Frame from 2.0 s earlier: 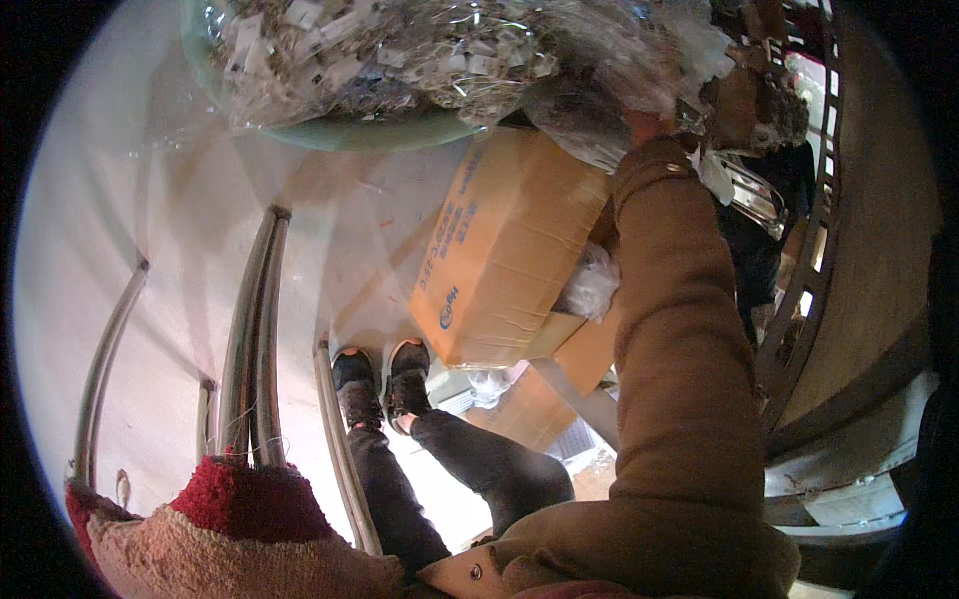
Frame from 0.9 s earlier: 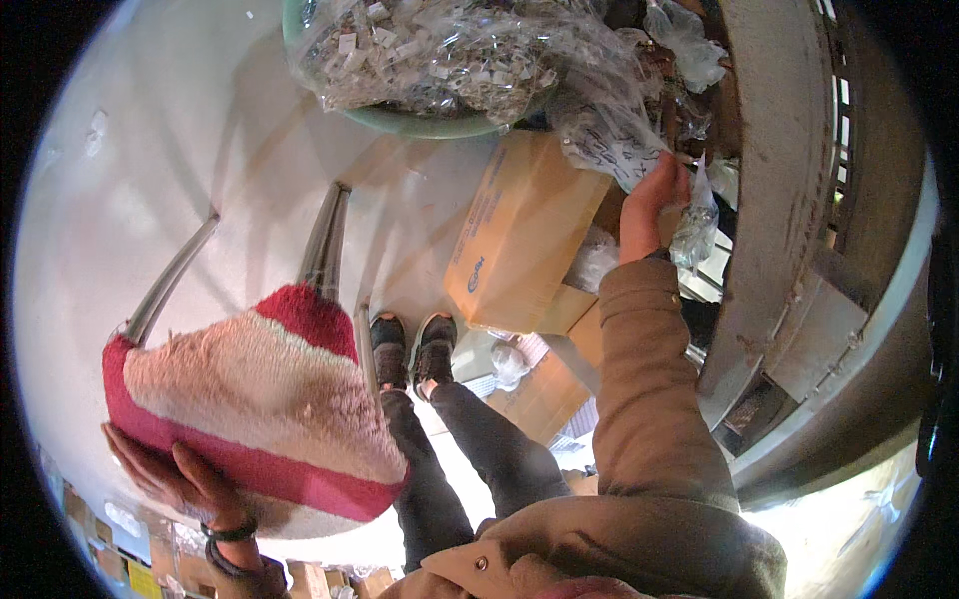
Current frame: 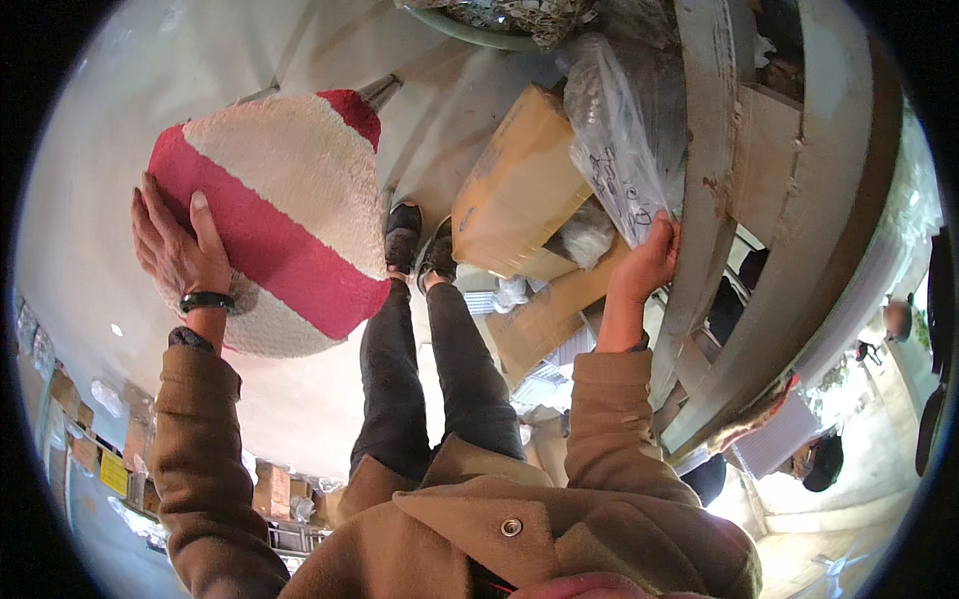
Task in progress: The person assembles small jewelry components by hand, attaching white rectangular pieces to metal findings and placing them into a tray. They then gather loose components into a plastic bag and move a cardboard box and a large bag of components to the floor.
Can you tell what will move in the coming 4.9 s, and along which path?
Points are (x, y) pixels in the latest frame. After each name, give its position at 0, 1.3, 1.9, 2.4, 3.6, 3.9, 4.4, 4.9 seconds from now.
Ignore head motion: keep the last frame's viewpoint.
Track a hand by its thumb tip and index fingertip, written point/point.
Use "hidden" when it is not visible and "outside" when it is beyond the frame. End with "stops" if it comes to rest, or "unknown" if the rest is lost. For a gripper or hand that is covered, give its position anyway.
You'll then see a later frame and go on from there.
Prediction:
translucent plastic bag of metal components: (619, 132) (611, 161) (562, 172) (389, 203) (392, 218) (392, 228) (386, 218) (366, 153)
left hand: (199, 192)/(145, 174) (169, 333)/(149, 324) (523, 252)/(520, 254) (368, 259)/(371, 261) (382, 315)/(384, 300) (353, 310)/(361, 283) (338, 302)/(342, 271) (355, 234)/(347, 225)
right hand: (661, 217)/(655, 212) (614, 259)/(616, 279) (509, 333)/(516, 346) (377, 322)/(382, 321) (424, 112)/(425, 109) (448, 146)/(464, 144) (454, 212)/(458, 207) (332, 160)/(341, 158)

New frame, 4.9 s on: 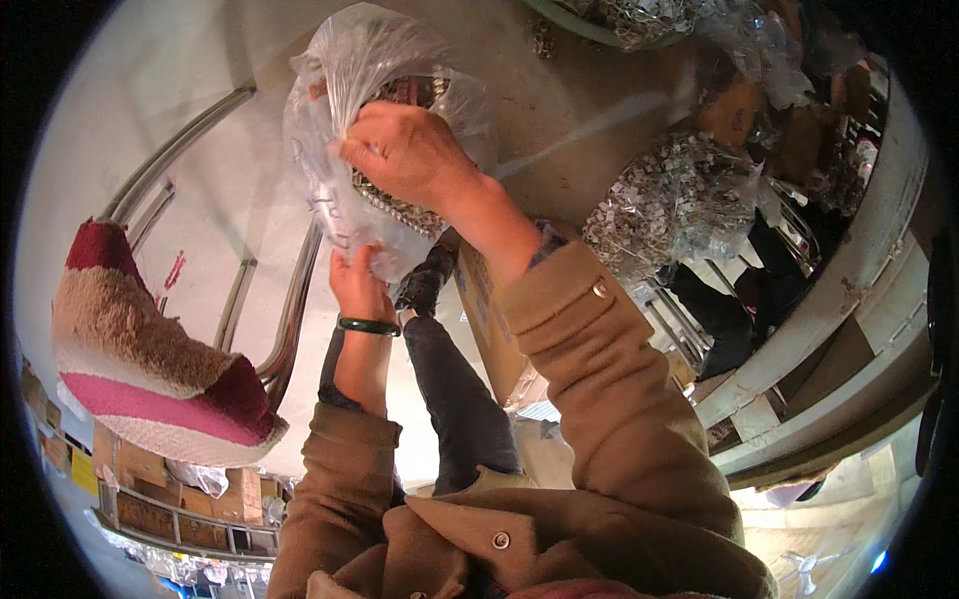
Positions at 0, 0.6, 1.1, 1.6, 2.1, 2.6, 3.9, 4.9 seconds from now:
small clump of loose metal components: (541, 39) (541, 39) (528, 41) (503, 107) (553, 143) (511, 138) (438, 255) (393, 179)
left hand: (365, 240)/(353, 227) (350, 261)/(347, 242) (344, 263)/(343, 242) (342, 237)/(342, 227) (357, 232)/(305, 229) (363, 257)/(325, 237) (447, 256)/(435, 240) (368, 176)/(374, 166)
right hand: (355, 141)/(365, 140) (540, 42)/(582, 19) (517, 58)/(539, 44) (503, 121)/(506, 114) (539, 156)/(541, 153) (509, 144)/(512, 146) (537, 183)/(538, 186) (471, 219)/(462, 211)

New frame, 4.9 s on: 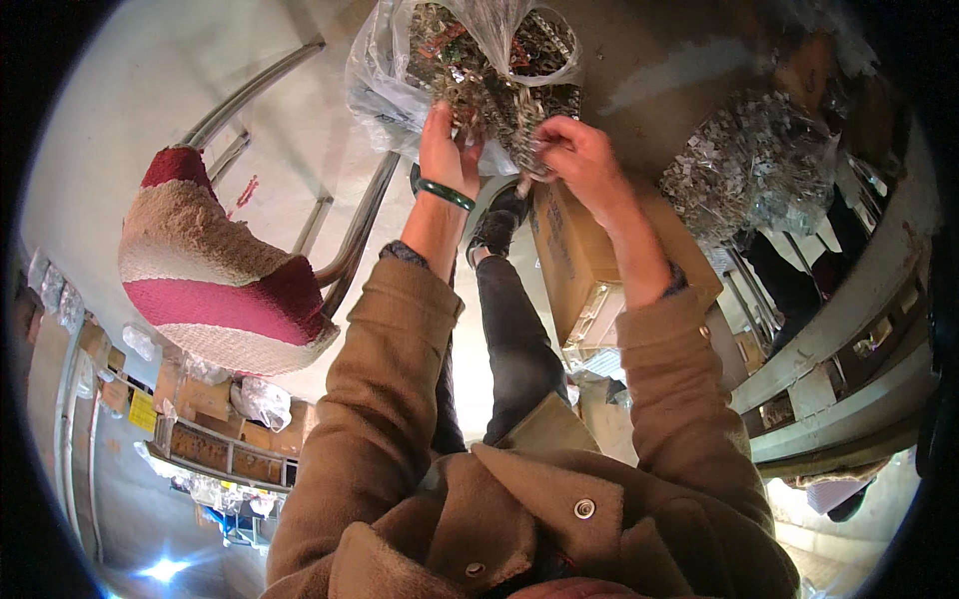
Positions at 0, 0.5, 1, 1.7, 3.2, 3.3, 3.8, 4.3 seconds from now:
translucent plastic bag of metal components: (462, 67) (462, 67) (473, 83) (492, 60) (483, 52) (479, 44) (464, 59) (425, 145)
brown cardboard box with printed logo: (596, 270) (596, 270) (630, 259) (659, 208) (671, 110) stops
left hand: (441, 111)/(447, 104) (431, 147)/(389, 156) (433, 130)/(435, 133) (337, 137)/(350, 122) (378, 142)/(375, 142) (372, 147)/(379, 148) (398, 166)/(404, 159) (367, 198)/(393, 184)
right hand: (541, 148)/(532, 141) (552, 271)/(547, 242) (576, 314)/(625, 280) (661, 143)/(695, 108) (616, 6)/outside outside (583, 16)/(582, 34) (567, 150)/(572, 162)

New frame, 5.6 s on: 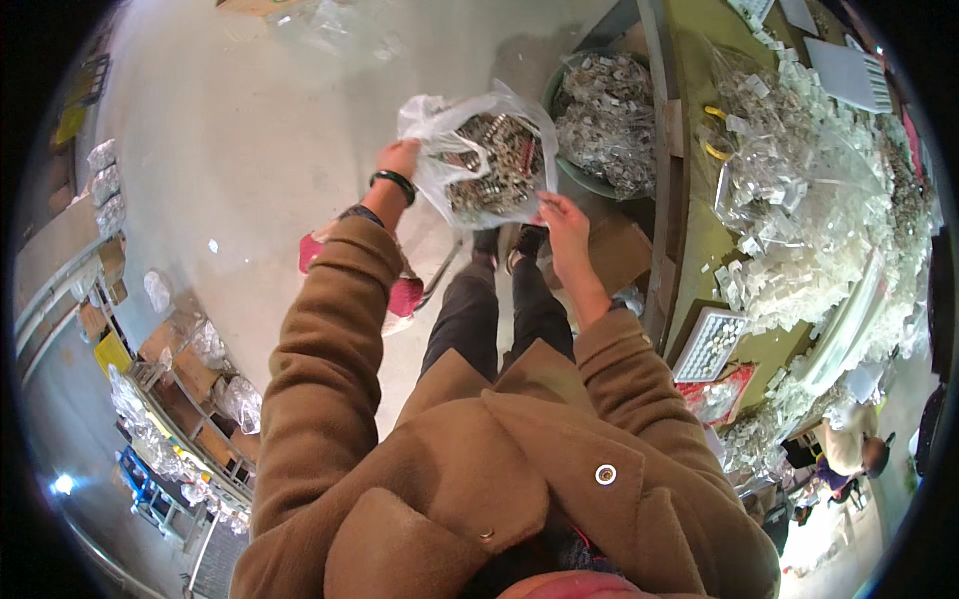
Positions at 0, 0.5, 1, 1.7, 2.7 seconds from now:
translucent plastic bag of metal components: (482, 157) (486, 132) (474, 131) (486, 125) (485, 131)
left hand: (415, 140)/(418, 145) (416, 99)/(415, 104) (446, 153)/(452, 151) (469, 102)/(460, 104) (510, 113)/(480, 102)
right hand: (543, 208)/(540, 194) (553, 188)/(551, 180) (538, 180)/(546, 162) (533, 107)/(544, 99) (536, 149)/(544, 159)

